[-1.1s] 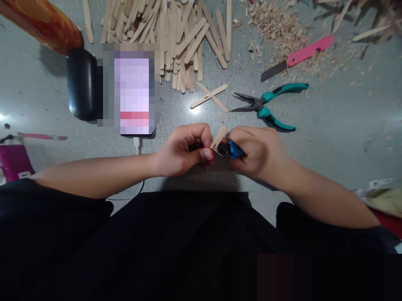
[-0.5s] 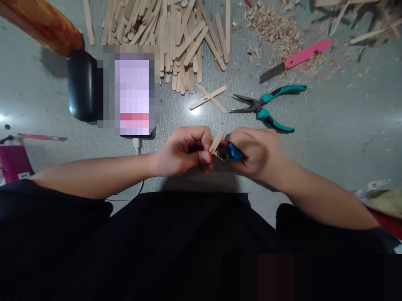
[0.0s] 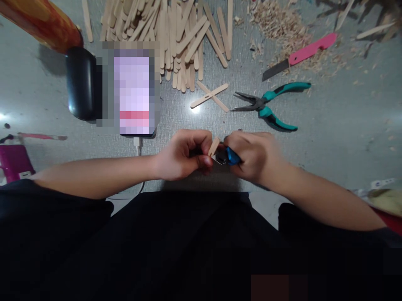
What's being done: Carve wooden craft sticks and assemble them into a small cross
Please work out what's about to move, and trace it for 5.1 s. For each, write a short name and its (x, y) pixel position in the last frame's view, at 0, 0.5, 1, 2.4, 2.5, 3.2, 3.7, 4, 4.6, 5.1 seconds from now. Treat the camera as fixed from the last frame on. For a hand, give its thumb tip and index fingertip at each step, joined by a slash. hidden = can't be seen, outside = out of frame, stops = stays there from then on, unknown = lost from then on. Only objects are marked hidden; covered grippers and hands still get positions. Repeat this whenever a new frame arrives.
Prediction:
notched wooden craft stick: (213, 150) (214, 140) (216, 141) (223, 139) (220, 137) (218, 135) (216, 135) (215, 135) (210, 133) (213, 133)
blue-handled cutters: (229, 156) (230, 149) (231, 150) (237, 147) (236, 146) (236, 143) (235, 142) (233, 144) (231, 144) (233, 138)
left hand: (219, 167)/(202, 161) (221, 159)/(203, 153) (221, 164)/(204, 153) (229, 160)/(216, 154) (228, 160)/(212, 155) (223, 146)/(216, 152) (224, 146)/(214, 152) (225, 148)/(211, 157) (225, 149)/(210, 157) (221, 143)/(209, 158)
right hand: (228, 155)/(227, 154) (227, 147)/(228, 149) (231, 150)/(231, 150) (235, 146)/(231, 143) (233, 142)/(234, 145) (231, 139)/(236, 143) (229, 139)/(234, 142) (231, 144)/(231, 144) (224, 143)/(228, 145) (227, 138)/(232, 142)

